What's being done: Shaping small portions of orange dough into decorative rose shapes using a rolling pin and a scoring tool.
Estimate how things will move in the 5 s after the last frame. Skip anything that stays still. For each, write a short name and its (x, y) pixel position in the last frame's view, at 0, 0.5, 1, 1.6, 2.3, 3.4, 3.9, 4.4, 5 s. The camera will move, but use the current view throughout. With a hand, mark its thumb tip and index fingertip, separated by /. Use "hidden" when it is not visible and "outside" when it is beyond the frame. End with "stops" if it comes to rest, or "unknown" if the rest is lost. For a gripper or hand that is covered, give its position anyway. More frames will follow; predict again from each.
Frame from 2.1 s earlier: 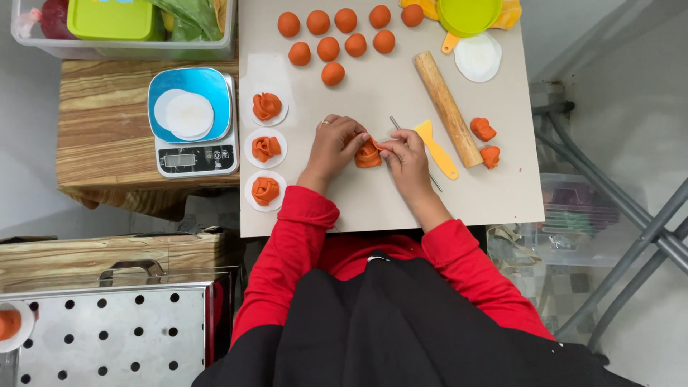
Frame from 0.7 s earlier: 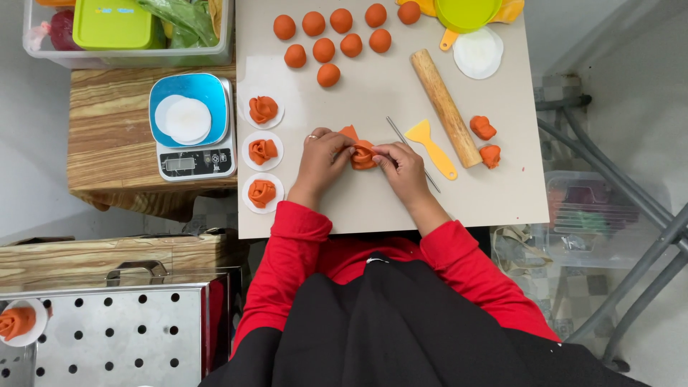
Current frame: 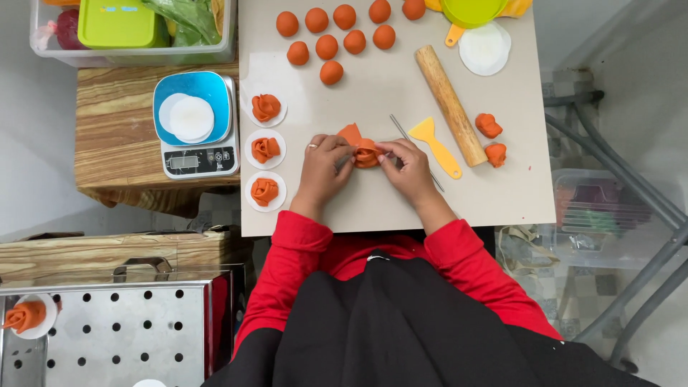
left hand: (352, 160)/(353, 154) (350, 164)/(352, 155) (350, 163)/(354, 154) (352, 155)/(351, 153) (351, 154)/(349, 155) (359, 159)/(358, 142) (353, 157)/(348, 144) (359, 162)/(354, 153) (356, 162)/(353, 140)
right hand: (378, 156)/(375, 145) (382, 158)/(376, 143) (381, 157)/(376, 144) (367, 152)/(371, 142) (362, 141)/(370, 143) (370, 136)/(373, 142) (403, 125)/(391, 133) stops

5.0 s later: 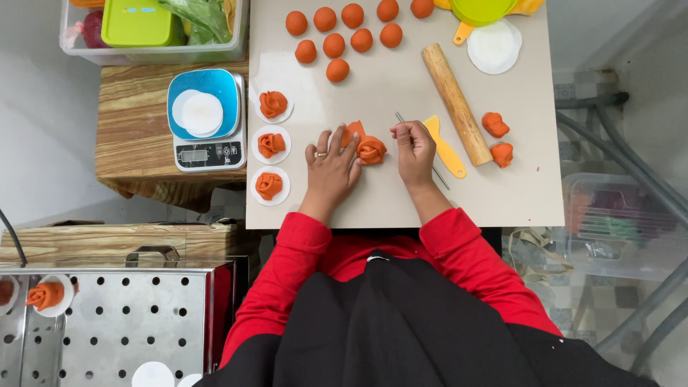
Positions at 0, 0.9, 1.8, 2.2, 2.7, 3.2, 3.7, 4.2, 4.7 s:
thin metal rod: (424, 152) (424, 152) (404, 128) (341, 118) (351, 136) (362, 131) (359, 122) (351, 118) (352, 119)
left hand: (359, 159)/(357, 137) (359, 164)/(342, 138) (340, 160)/(319, 130) (333, 158)/(311, 132) (327, 151)/(328, 147) (339, 154)/(336, 156) (334, 145)/(327, 149) (336, 143)/(328, 143) (341, 150)/(333, 154)
right hand: (403, 124)/(392, 133) (400, 126)/(390, 135) (406, 129)/(414, 132) (345, 118)/(339, 115) (356, 128)/(354, 131) (364, 128)/(367, 124) (353, 122)/(363, 103) (346, 114)/(361, 104) (346, 125)/(358, 112)

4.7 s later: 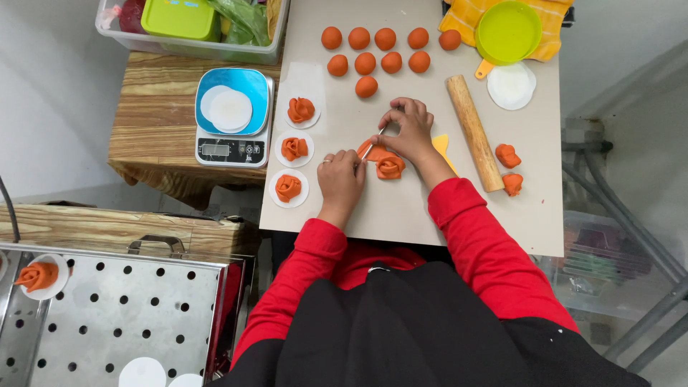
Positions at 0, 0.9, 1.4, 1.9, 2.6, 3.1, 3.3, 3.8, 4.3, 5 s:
thin metal rod: (378, 135) (374, 130) (375, 128) (375, 125) (364, 114) stops
left hand: (364, 163)/(356, 166) (355, 153)/(348, 158) (349, 153)/(359, 148) (358, 163)/(352, 141) (361, 161)/(358, 140) (362, 156)/(355, 146) (356, 155)/(349, 152) stops
right hand: (371, 140)/(383, 129) (362, 133)/(384, 117) (363, 130)/(383, 118) (362, 126)/(387, 115) (394, 106)/(400, 112) (393, 144)/(400, 146) (398, 140)/(404, 144) stops

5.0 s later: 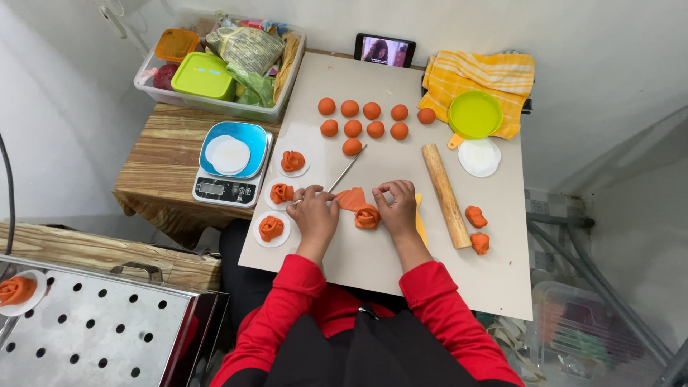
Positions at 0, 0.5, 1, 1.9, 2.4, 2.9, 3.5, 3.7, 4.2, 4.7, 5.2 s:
flat orange dough petal: (350, 199) (351, 199) (358, 198) (356, 205) (359, 211) (358, 209) (360, 212) (359, 211) hidden hidden hidden
left hand: (335, 203)/(332, 200) (337, 201)/(335, 202) (349, 199)/(345, 185) (347, 215)/(344, 203) (357, 227)/(355, 217) (359, 220)/(353, 215) (364, 232)/(357, 212) (374, 244)/(364, 215) (392, 261)/(377, 222) (381, 255)/(378, 229) (379, 249)/(374, 219)
right hand: (374, 189)/(379, 194) (373, 188)/(378, 193) (373, 188)/(379, 192) (365, 198)/(365, 196) (365, 196)/(364, 196) (362, 194)/(364, 193) (363, 195)/(365, 192) (362, 195)/(364, 191) (364, 194)/(364, 192) (366, 197)/(366, 193) (369, 192)/(367, 199)

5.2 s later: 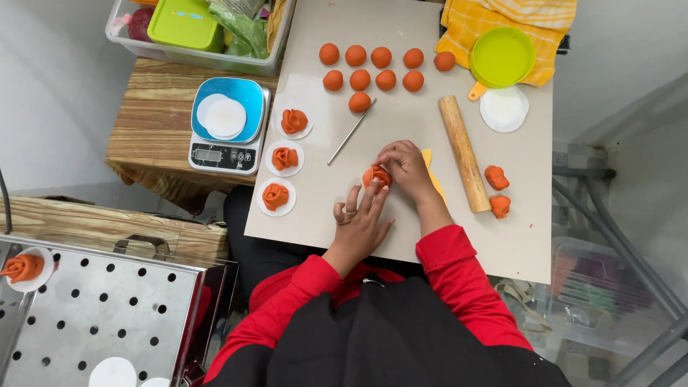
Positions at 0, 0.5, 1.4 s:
left hand: (391, 219)/(386, 189) (384, 211)/(366, 180) (386, 192)/(370, 166)

